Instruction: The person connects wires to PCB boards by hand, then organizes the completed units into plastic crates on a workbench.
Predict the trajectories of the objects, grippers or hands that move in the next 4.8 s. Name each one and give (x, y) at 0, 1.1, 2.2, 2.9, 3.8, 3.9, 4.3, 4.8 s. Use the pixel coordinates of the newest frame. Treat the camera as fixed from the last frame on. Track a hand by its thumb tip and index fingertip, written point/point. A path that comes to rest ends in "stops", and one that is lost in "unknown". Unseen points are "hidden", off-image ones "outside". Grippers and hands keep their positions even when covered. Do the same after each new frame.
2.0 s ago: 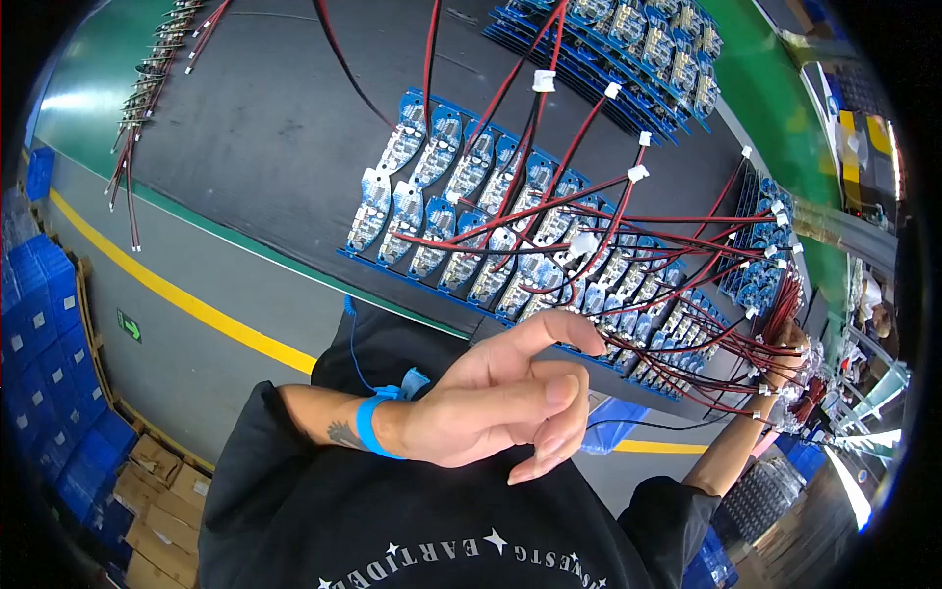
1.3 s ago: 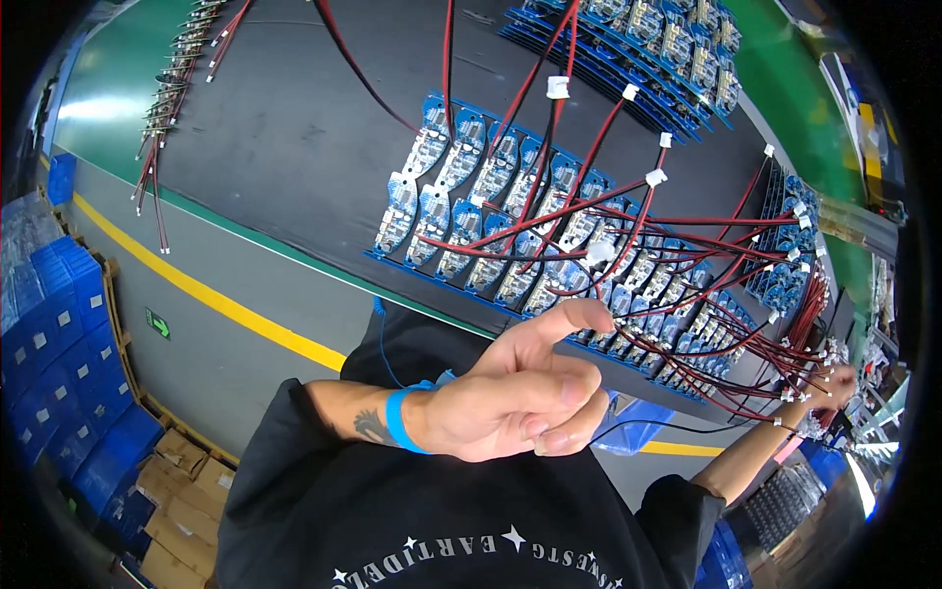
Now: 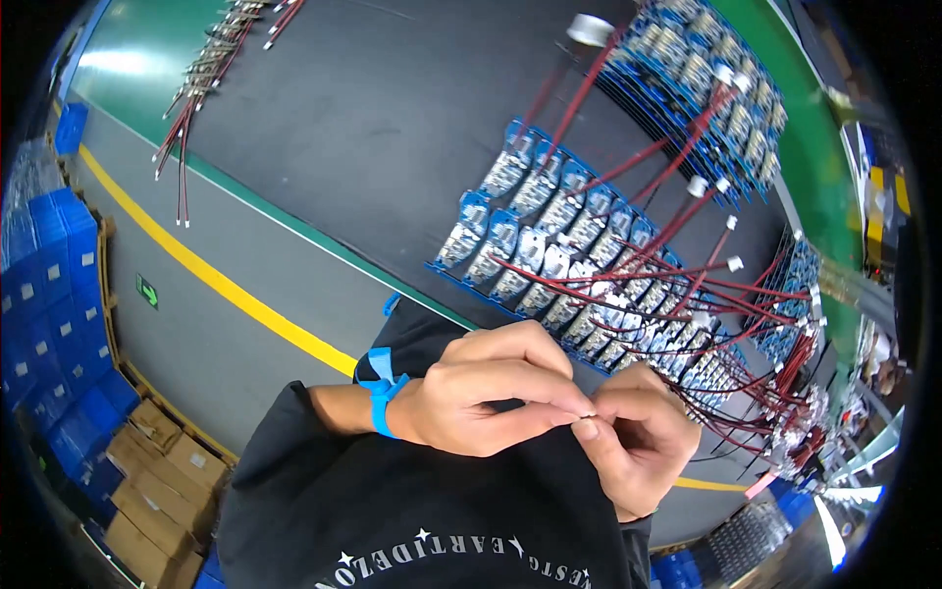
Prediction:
red and black wire with white plug: (592, 386) (611, 185) (564, 285) (574, 314) hidden hidden hidden hidden
blue PCB panel: (542, 243) (542, 243) (542, 243) (567, 233) (501, 246) (496, 243) (489, 245) (355, 213)
left hand: (570, 415)/(584, 397) (482, 284)/(467, 230) (454, 270)/(444, 204) (470, 255)/(442, 183) (387, 171)/(455, 175) (390, 177)/(462, 186) (384, 182)/(443, 169) (299, 143)/(368, 157)
right hand: (568, 419)/(586, 403) (490, 246)/(502, 245) (457, 369)/(459, 314) (556, 414)/(567, 403) (584, 216)/(545, 231) (590, 206)/(543, 220) (577, 209)/(539, 227) (615, 200)/(591, 207)

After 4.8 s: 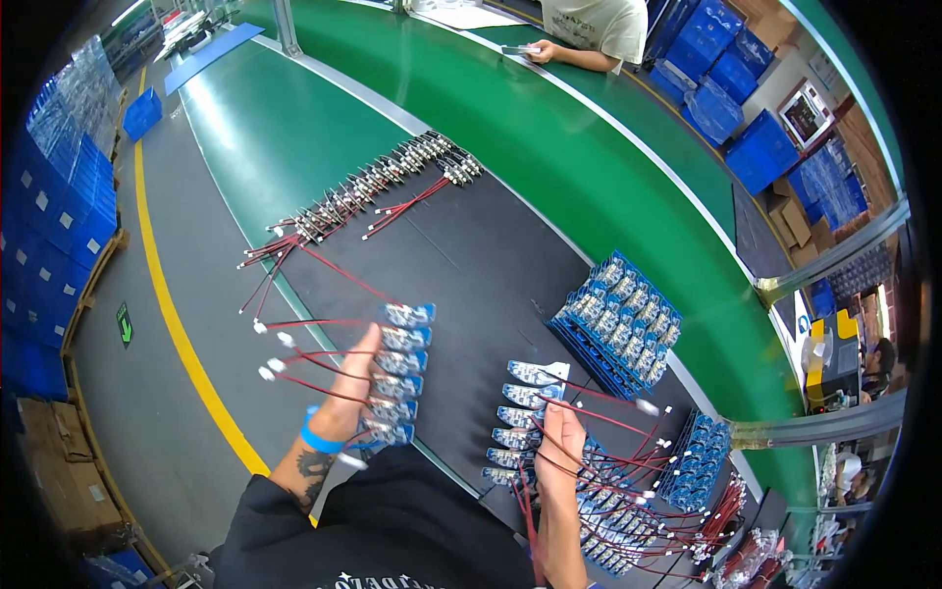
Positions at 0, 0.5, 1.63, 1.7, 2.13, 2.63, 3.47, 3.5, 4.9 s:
blue PCB panel: (397, 375) (418, 330) (433, 348) (432, 345) (411, 335) (365, 297) (446, 308) (450, 308) hidden
strip of six wired blue PCBs: (524, 423) (490, 402) stops
thin blue PCB edge strip: hidden hidden hidden hidden (404, 257) (414, 247) (431, 229) (438, 232) (367, 229)
small PCB with red wire: hidden hidden hidden hidden (456, 261) (481, 269) hidden hidden (473, 268)
small PCB with red wire: hidden hidden hidden hidden (457, 286) (480, 281) hidden hidden (466, 260)
small PCB with red wire: hidden hidden hidden hidden hidden hidden (453, 245) (459, 246) (435, 252)
left hand: (374, 319)/(412, 346) (390, 300)/(416, 304) (401, 304)/(434, 329) (403, 297)/(433, 324) (395, 271)/(415, 300) (342, 231)/(361, 259) (420, 250)/(436, 254) (423, 256)/(438, 259) (382, 267)/(397, 294)
right hand: (551, 402)/(535, 406) (611, 436)/(622, 413) (468, 292)/(459, 287) (468, 289)/(458, 282) (480, 267)/(471, 260) (497, 254)/(501, 264) (482, 257)/(470, 288) (488, 259)/(474, 290) (481, 303)/(490, 295)

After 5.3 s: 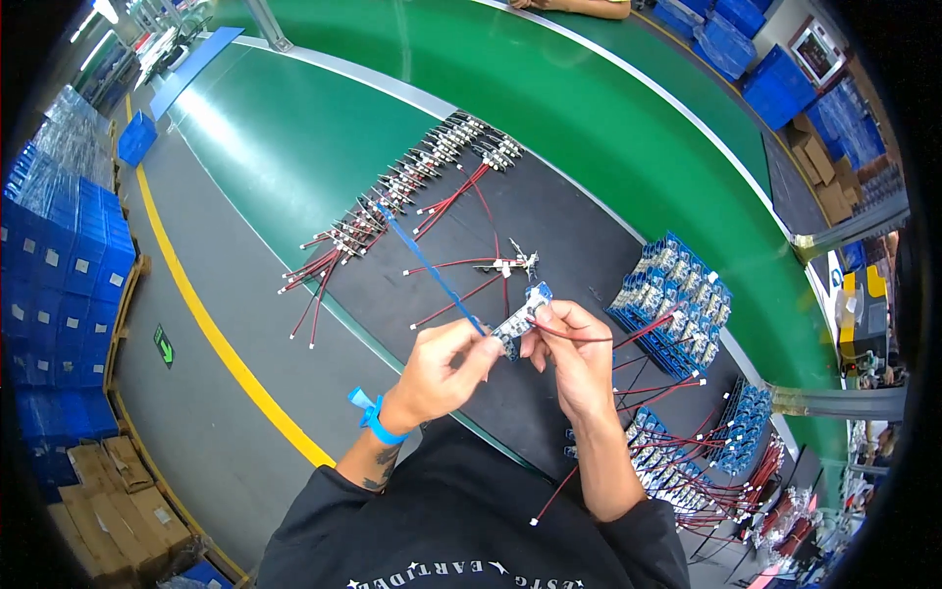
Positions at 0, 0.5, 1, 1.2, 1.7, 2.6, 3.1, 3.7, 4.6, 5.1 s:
thin blue PCB edge strip: (434, 271) (405, 291) (490, 242) (498, 248) (482, 256) (501, 229) (477, 245) (553, 375) (554, 365) (554, 365)
small PCB with red wire: (503, 265) (503, 265) (503, 265) (503, 265) (503, 265) (503, 265) (503, 265) (503, 265) (492, 224) (456, 179)
small PCB with red wire: (520, 324) (508, 329) (494, 334) stops
small PCB with red wire: (520, 320) (497, 329) (601, 279) (606, 272) (577, 213) (614, 235) (692, 261) (671, 301) (643, 287) (542, 185)
left hand: (495, 343)/(491, 350) (476, 359)/(491, 381) (484, 278)/(485, 271) (489, 273)/(486, 268) (466, 262)/(463, 257) (459, 234)/(449, 235) (421, 276)/(416, 276) (520, 414)/(516, 405) (448, 210)/(452, 203) (422, 196)/(413, 193)
right hand: (535, 312)/(525, 315) (520, 321)/(507, 324) (619, 276)/(607, 276) (621, 268)/(610, 265) (580, 233)/(583, 216) (618, 251)/(619, 237) (688, 280)/(688, 266) (676, 309)/(683, 290) (651, 293)/(651, 279) (552, 193)/(557, 187)

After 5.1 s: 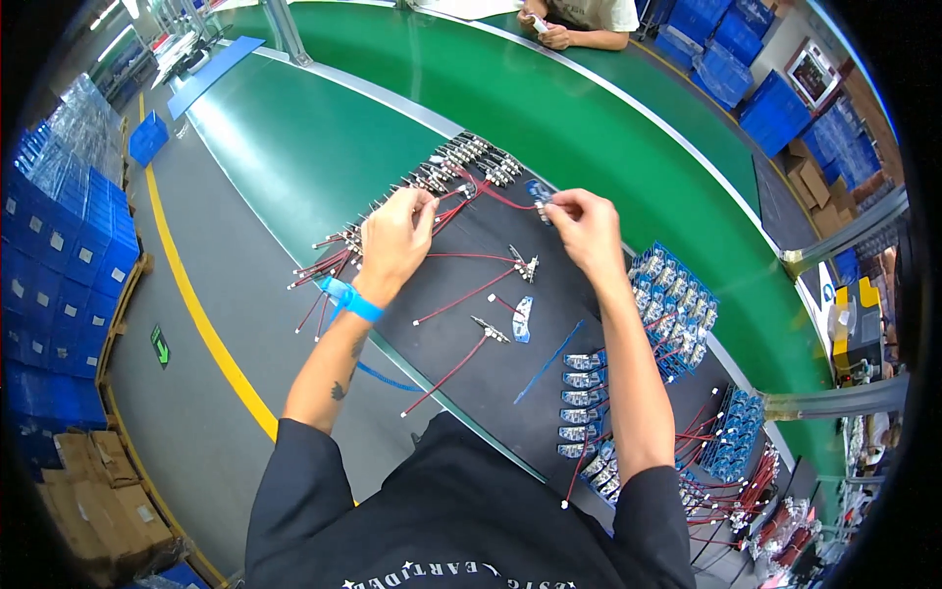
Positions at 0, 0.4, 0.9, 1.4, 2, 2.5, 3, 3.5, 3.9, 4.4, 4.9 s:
small PCB with red wire: (530, 269) (530, 269) (530, 269) (530, 269) (530, 269) (536, 272) (481, 187) (473, 176) (467, 174) (469, 176) (487, 185)
small PCB with red wire: (465, 188) (366, 155) (489, 182) (491, 187) (491, 187) hidden hidden hidden hidden hidden hidden
small PCB with red wire: (542, 200) (503, 180) (503, 176) (499, 178) hidden hidden hidden hidden hidden hidden hidden
left hand: (433, 204)/(425, 201) (346, 192)/(342, 193) (458, 196)/(453, 196) (469, 206)/(463, 206) (468, 212)/(463, 206) (498, 261)/(498, 255) (452, 215)/(447, 215) (446, 207)/(440, 209) (443, 206)/(439, 207) (445, 208)/(439, 210) (457, 211)/(450, 210)
right hand: (550, 207)/(555, 203) (517, 188)/(517, 185) (513, 178)/(517, 178) (532, 211)/(532, 211) (546, 250)/(539, 240) (544, 269)/(536, 251) (530, 233)/(528, 223) (505, 192)/(506, 191) stops

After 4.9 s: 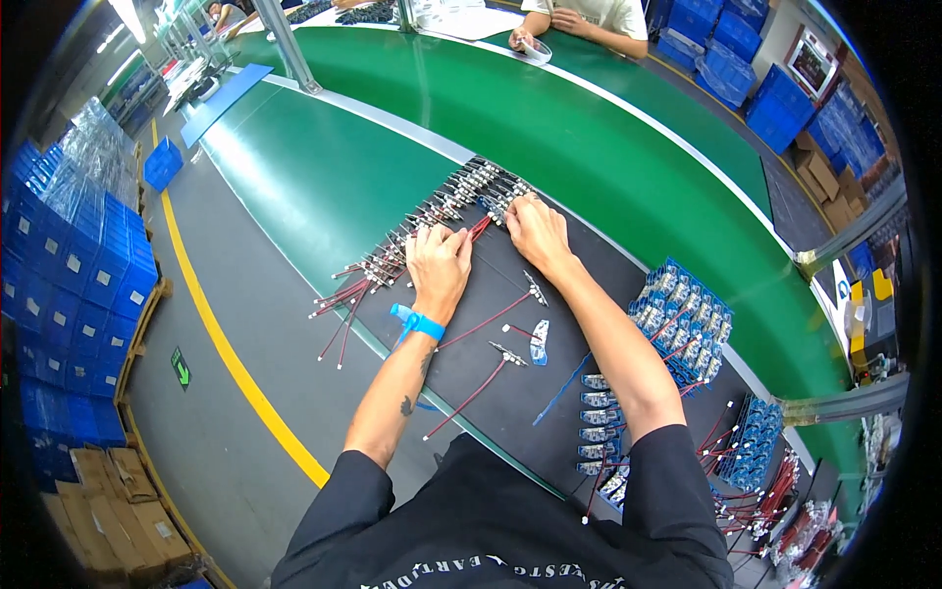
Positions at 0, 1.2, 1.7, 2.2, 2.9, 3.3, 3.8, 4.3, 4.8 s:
small PCB with red wire: (534, 289) (492, 239) (490, 228) (487, 228) (489, 230) hidden hidden hidden hidden
small PCB with red wire: (539, 342) (539, 342) (539, 342) (539, 342) (539, 349) (502, 259) (489, 236) stops
left hand: (469, 237)/(463, 236) (477, 271)/(471, 268) (468, 248)/(461, 247) (466, 247)/(459, 250) (472, 243)/(467, 242) (475, 247)/(479, 266) (466, 268)/(466, 263) (461, 255)/(457, 251) (461, 249)/(453, 243)
right hand: (509, 215)/(518, 213) (505, 236)/(509, 237) (510, 212)/(512, 209) (507, 213)/(514, 212) (548, 346)/(541, 336) (512, 279)/(508, 268) (495, 247)/(495, 239) (493, 236)/(499, 233) (521, 364)/(534, 344)

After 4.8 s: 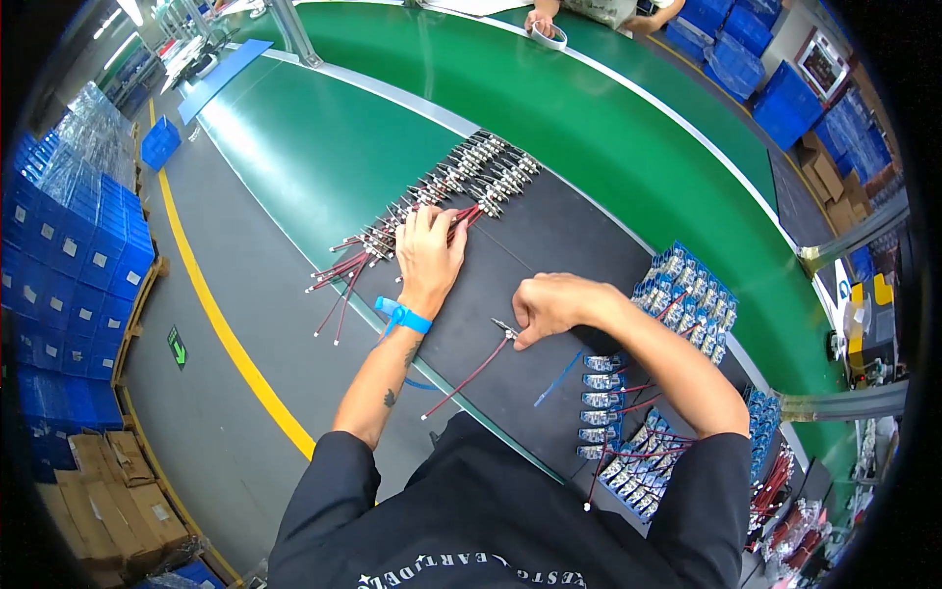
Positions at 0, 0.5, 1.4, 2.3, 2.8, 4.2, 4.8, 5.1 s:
strip of six wired blue PCBs: (602, 406) (602, 406) (602, 406) (602, 406) (603, 404) (519, 351) (449, 380) (386, 399)
small PCB with red wire: (508, 331) (478, 217) (480, 209) hidden hidden hidden hidden hidden
small PCB with red wire: hidden hidden hidden hidden hidden (554, 292) (473, 275) (469, 215)
left hand: (462, 224)/(455, 217) (454, 248)/(444, 230) (439, 219)/(444, 207) (447, 231)/(442, 223) (586, 376)/(616, 344) (422, 346)/(474, 324) (417, 320)/(443, 335) (342, 347)/(372, 353)
right hand: (522, 343)/(536, 323) (484, 223)/(492, 222) (486, 217)/(494, 218) (650, 340)/(658, 323) (627, 414)/(640, 392) (562, 296)/(549, 296) (481, 271)/(480, 272) (462, 216)/(470, 213)

